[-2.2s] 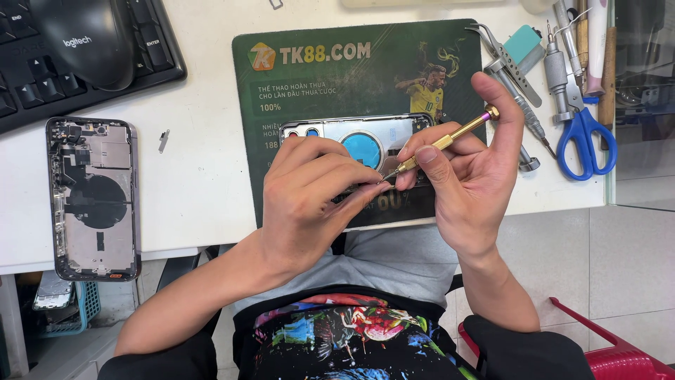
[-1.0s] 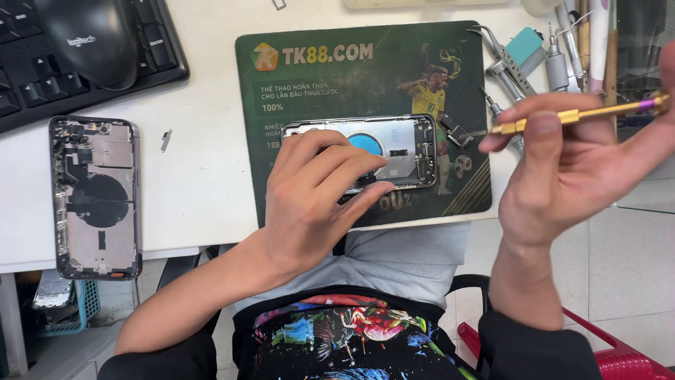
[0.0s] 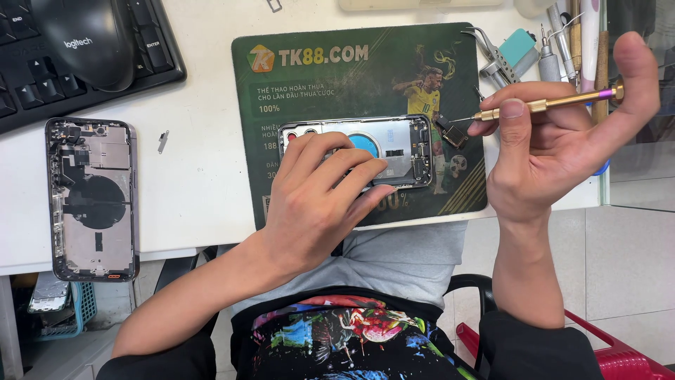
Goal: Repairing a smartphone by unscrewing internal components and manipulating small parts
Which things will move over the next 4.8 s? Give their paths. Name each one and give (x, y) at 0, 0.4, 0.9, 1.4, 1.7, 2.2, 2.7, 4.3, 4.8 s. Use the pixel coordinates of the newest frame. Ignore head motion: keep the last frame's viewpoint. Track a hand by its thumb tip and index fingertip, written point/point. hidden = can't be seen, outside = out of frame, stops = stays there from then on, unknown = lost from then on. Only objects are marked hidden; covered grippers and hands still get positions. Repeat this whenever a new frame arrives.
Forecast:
gold precision screwdriver: (538, 107) (537, 107) (540, 110) (531, 115) (494, 133) (489, 133) (487, 137) hidden hidden
left hand: (391, 179)/(379, 166) (393, 180)/(378, 164) (394, 199)/(372, 141) (401, 190)/(375, 139) (422, 167)/(401, 142) (418, 157)/(403, 145) (411, 151)/(397, 154) (263, 79)/(263, 70) (265, 92)/(257, 88)
right hand: (510, 93)/(614, 45) (513, 94)/(619, 51) (517, 95)/(629, 57) (511, 103)/(617, 60) (476, 126)/(561, 80) (470, 126)/(555, 79) (465, 130)/(547, 83) unknown

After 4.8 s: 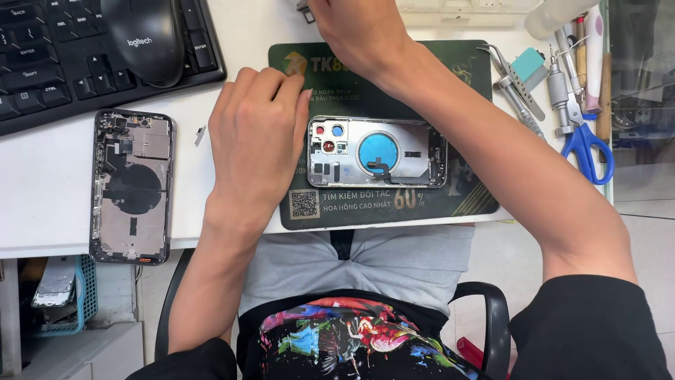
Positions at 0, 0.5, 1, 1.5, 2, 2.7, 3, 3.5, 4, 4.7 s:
gold precision screwdriver: hidden hidden (438, 110) (433, 115) (433, 117) (433, 117) (434, 116) (441, 113) (458, 107) (544, 100)
left hand: (303, 91)/(296, 87) (310, 94)/(307, 91) (384, 152)/(369, 143) (385, 153)/(372, 152) (381, 151)/(370, 157) (380, 150)/(372, 154) (377, 149)/(368, 157) (376, 148)/(368, 154) stops

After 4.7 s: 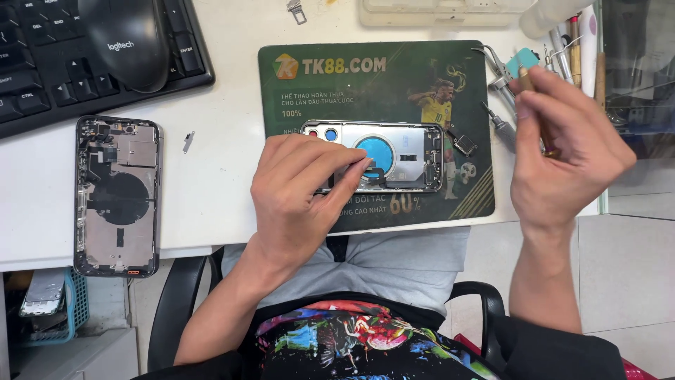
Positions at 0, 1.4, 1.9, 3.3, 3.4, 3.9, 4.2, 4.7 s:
gold precision screwdriver: (536, 106) (503, 133) hidden hidden hidden hidden hidden hidden
silver precision screwdriver: (505, 131) (540, 132) (474, 151) (337, 19) (394, 52) (424, 134) stops
left hand: (363, 154)/(358, 163) (371, 161)/(363, 172) (370, 161)/(363, 170) (334, 143)/(334, 144) (338, 146)/(338, 146) (371, 177)/(367, 173) stops
right hand: (520, 96)/(522, 88) (547, 134)/(556, 122) (500, 145)/(486, 134) outside/(364, 30) (393, 25)/outside (425, 116)/(439, 82) (419, 120)/(434, 87) (422, 120)/(438, 87)

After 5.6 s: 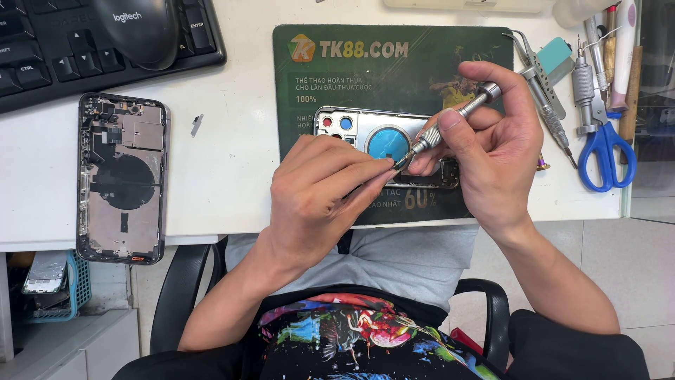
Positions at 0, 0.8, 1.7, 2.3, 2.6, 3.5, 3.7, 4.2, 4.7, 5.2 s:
silver precision screwdriver: (446, 127) (447, 127) (548, 100) (536, 105) (535, 105) (533, 109) (522, 104) (516, 101) stops
right hand: (443, 111)/(463, 75) (443, 110)/(464, 75) (541, 83)/(609, 49) (525, 90)/(586, 59) (522, 91)/(585, 60) (508, 102)/(566, 69) (492, 104)/(528, 73) (462, 106)/(501, 93) (474, 102)/(492, 91) (471, 106)/(490, 81)

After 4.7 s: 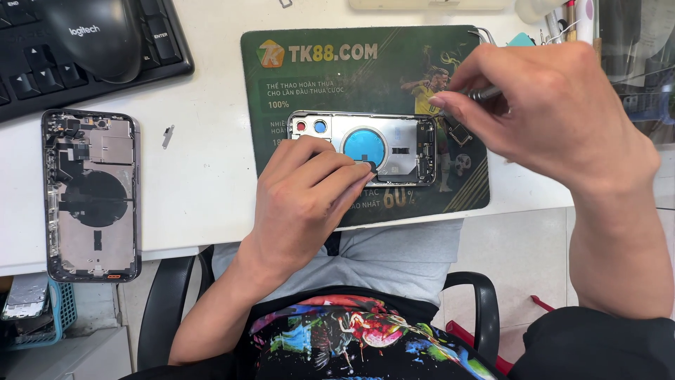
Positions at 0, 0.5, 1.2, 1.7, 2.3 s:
silver precision screwdriver: (485, 95) (482, 97) (484, 98) (549, 109) (505, 109)
left hand: (369, 167)/(362, 171) (369, 168)/(361, 171) (369, 168)/(363, 169) (354, 146)/(343, 151) (295, 72)/(290, 79)
right hand: (443, 99)/(460, 88) (441, 103)/(457, 79) (439, 109)/(460, 75) (524, 98)/(550, 91) (507, 112)/(486, 108)

